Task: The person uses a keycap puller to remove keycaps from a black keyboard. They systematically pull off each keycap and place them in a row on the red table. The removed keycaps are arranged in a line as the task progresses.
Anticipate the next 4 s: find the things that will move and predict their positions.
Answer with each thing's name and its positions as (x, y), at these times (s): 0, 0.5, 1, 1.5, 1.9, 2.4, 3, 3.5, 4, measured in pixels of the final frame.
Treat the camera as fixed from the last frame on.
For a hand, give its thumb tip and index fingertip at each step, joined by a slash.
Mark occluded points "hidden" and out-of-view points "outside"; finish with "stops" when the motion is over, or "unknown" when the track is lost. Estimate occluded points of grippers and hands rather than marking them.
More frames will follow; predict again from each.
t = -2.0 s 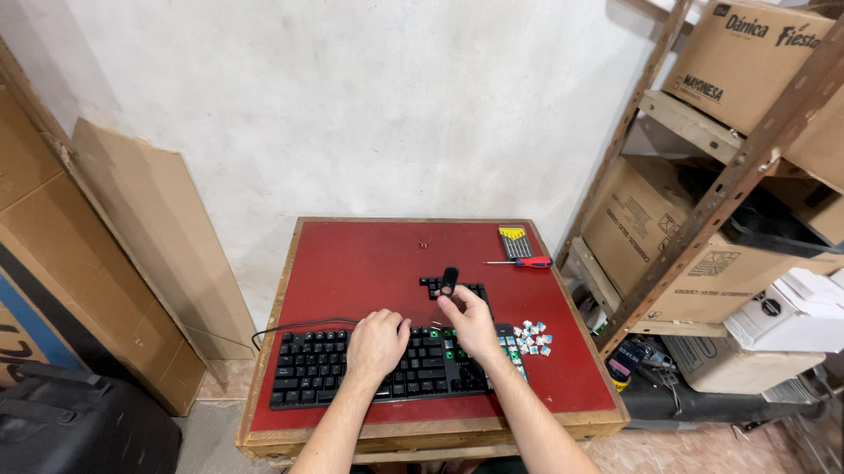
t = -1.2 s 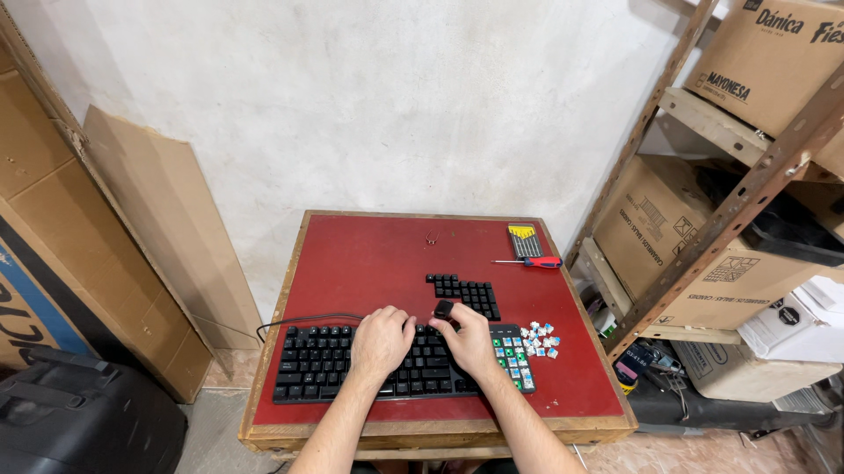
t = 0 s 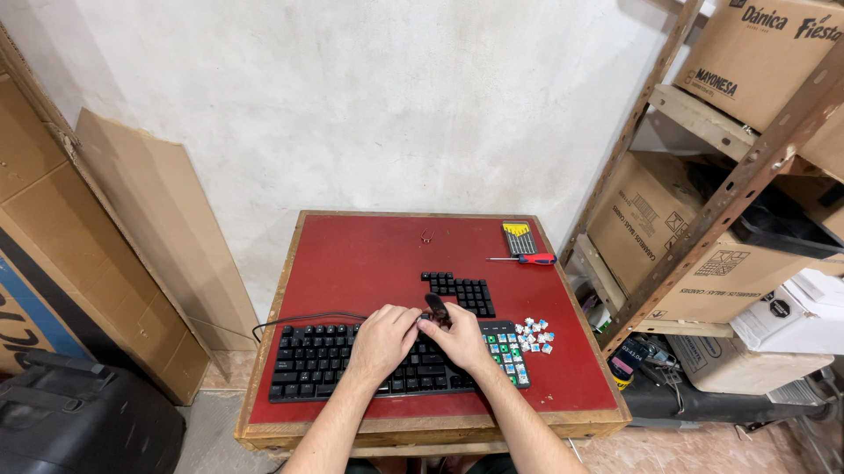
black wire keycap puller: (437, 309) (437, 315) (434, 314) (492, 294) (488, 290) stops
black keycap: (426, 316) (416, 316) (417, 319) (402, 300) (415, 273) stops
left hand: (414, 325)/(418, 313) (412, 325)/(411, 312) (412, 328)/(420, 315) (404, 304)/(403, 293) (416, 280)/(414, 276) stops
right hand: (420, 319)/(426, 317) (421, 320)/(425, 316) (419, 327)/(421, 317) (471, 296)/(475, 298) (467, 299)/(472, 301) stops

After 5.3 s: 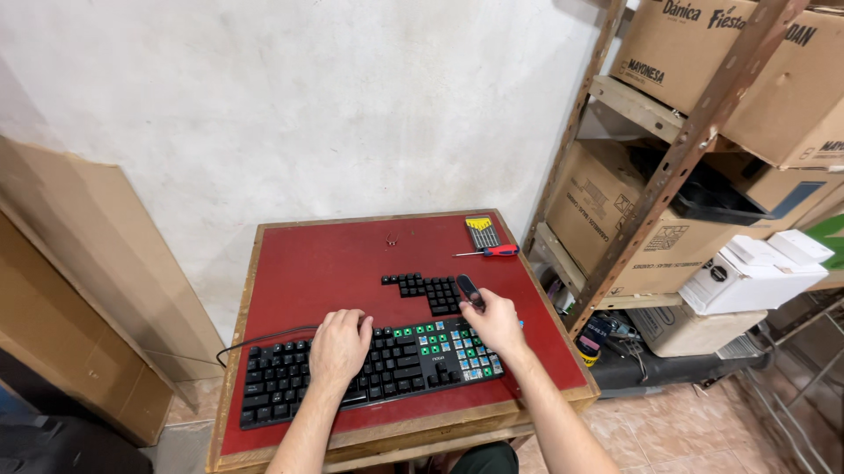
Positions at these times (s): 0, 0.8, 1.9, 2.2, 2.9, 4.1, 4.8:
black wire keycap puller: (471, 294) (410, 291) (411, 290) (414, 299) (444, 285) stops
black keycap: hidden hidden (382, 316) (369, 321) (357, 314) (379, 280) (380, 280)
left hand: (369, 320)/(362, 317) (367, 321)/(364, 322) (376, 329)/(370, 305) (375, 328)/(374, 313) (358, 319)/(356, 307) (377, 287)/(375, 275) (374, 289)/(374, 276)
right hand: (462, 303)/(468, 303) (403, 303)/(397, 297) (395, 300)/(388, 299) (387, 309)/(382, 306) (431, 294)/(426, 307) stops

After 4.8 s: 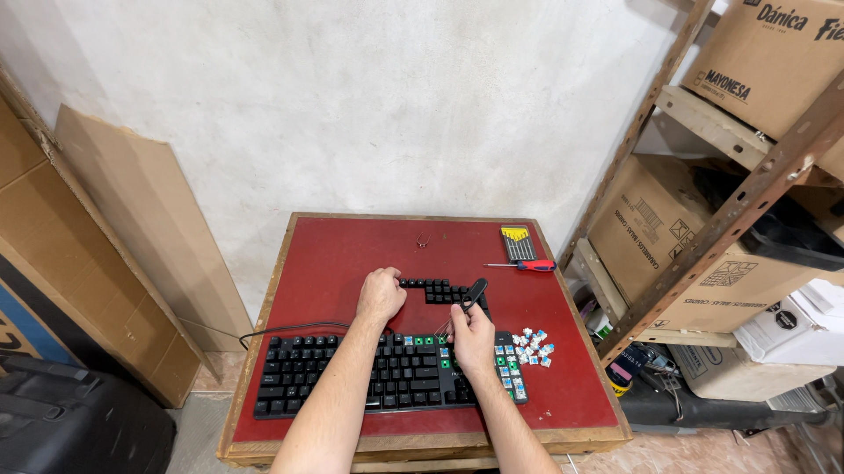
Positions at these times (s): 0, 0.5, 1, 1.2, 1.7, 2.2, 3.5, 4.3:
left hand: (396, 290)/(398, 276) (396, 291)/(400, 277) (407, 292)/(420, 277) (408, 296)/(420, 281) (406, 297)/(417, 283) (400, 282)/(412, 277) (404, 285)/(419, 282) (406, 285)/(416, 285)

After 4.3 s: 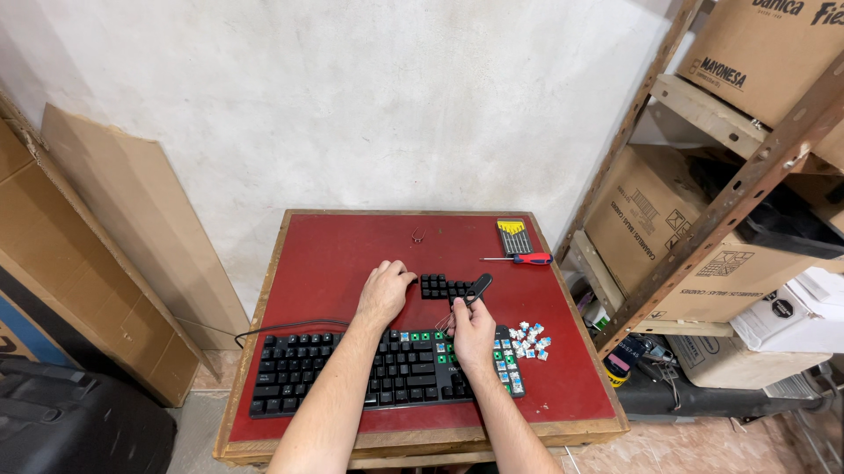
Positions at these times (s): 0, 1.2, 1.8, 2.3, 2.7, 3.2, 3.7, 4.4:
black wire keycap puller: (476, 290) (398, 311) (424, 303) (448, 291) (406, 295) (410, 293) (401, 298) (446, 282)
black keycap: hidden hidden (395, 327) (397, 312) (400, 313) (395, 315) (395, 313) (375, 281)
left hand: (403, 281)/(413, 280) (368, 307)/(376, 298) (369, 308)/(378, 300) (393, 325)/(392, 311) (394, 322)/(396, 312) (391, 321)/(391, 313) (392, 320)/(397, 310) (375, 286)/(374, 280)
right hand: (458, 301)/(451, 310) (386, 324)/(384, 321) (397, 320)/(394, 318) (422, 301)/(417, 298) (408, 310)/(405, 311) (407, 311)/(405, 309) (396, 322)/(401, 312) (452, 294)/(455, 298)

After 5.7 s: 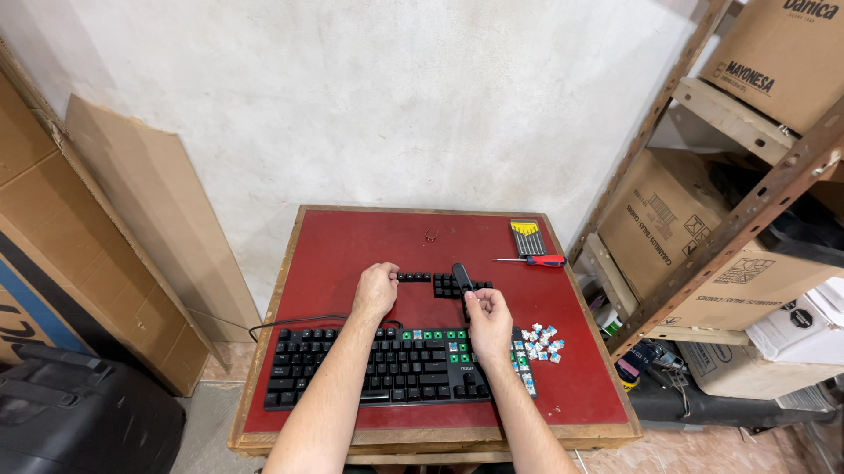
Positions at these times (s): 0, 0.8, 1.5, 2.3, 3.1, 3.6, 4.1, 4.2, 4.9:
black wire keycap puller: (464, 280) (474, 278) (513, 287) (397, 317) (440, 298) (452, 295) stops
black keycap: hidden (394, 333) (394, 333) hidden (394, 317) (388, 314) (386, 283) (388, 277) (392, 278)
left hand: (395, 284)/(398, 271) (391, 314)/(389, 305) (385, 307)/(383, 309) (380, 305)/(380, 310) (396, 329)/(398, 309) (394, 324)/(394, 311) (387, 294)/(390, 280) (389, 285)/(391, 273) (392, 284)/(394, 276)
right hand: (469, 294)/(472, 298) (471, 294)/(467, 298) (516, 306)/(506, 307) (386, 330)/(387, 324) (413, 306)/(411, 300) (424, 299)/(423, 302) (429, 300)/(426, 306) stops

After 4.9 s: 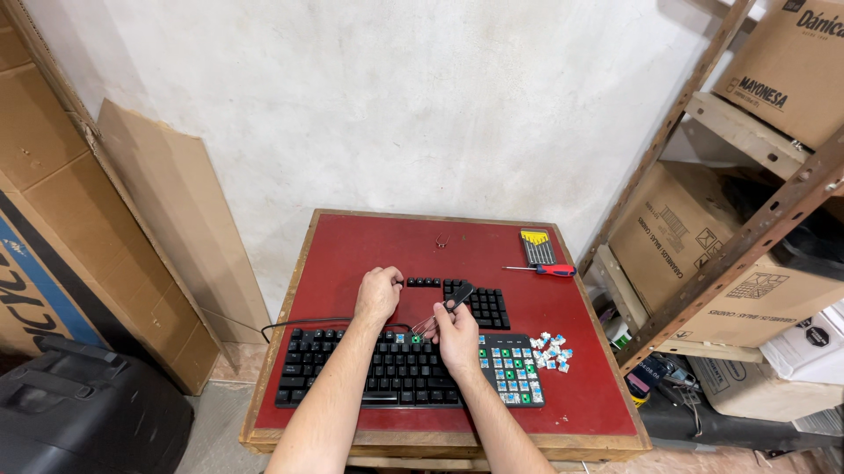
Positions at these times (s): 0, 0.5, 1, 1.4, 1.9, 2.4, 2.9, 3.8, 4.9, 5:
black wire keycap puller: (458, 296) (458, 296) (467, 300) (467, 300) (467, 299) (466, 298) (466, 298) (402, 310) (437, 295) (442, 292)
left hand: (400, 288)/(402, 280) (400, 286)/(403, 280) (399, 287)/(403, 281) (399, 287)/(403, 281) (396, 285)/(401, 281) (395, 285)/(401, 282) (395, 285)/(401, 282) (378, 299)/(378, 297) (390, 318)/(392, 297) (393, 329)/(398, 302)
right hand: (437, 304)/(433, 312) (439, 305)/(434, 313) (451, 305)/(445, 311) (450, 305)/(445, 311) (450, 305)/(445, 311) (449, 304)/(444, 311) (448, 304)/(444, 310) (389, 319)/(388, 315) (415, 302)/(408, 300) (417, 299)/(412, 296)

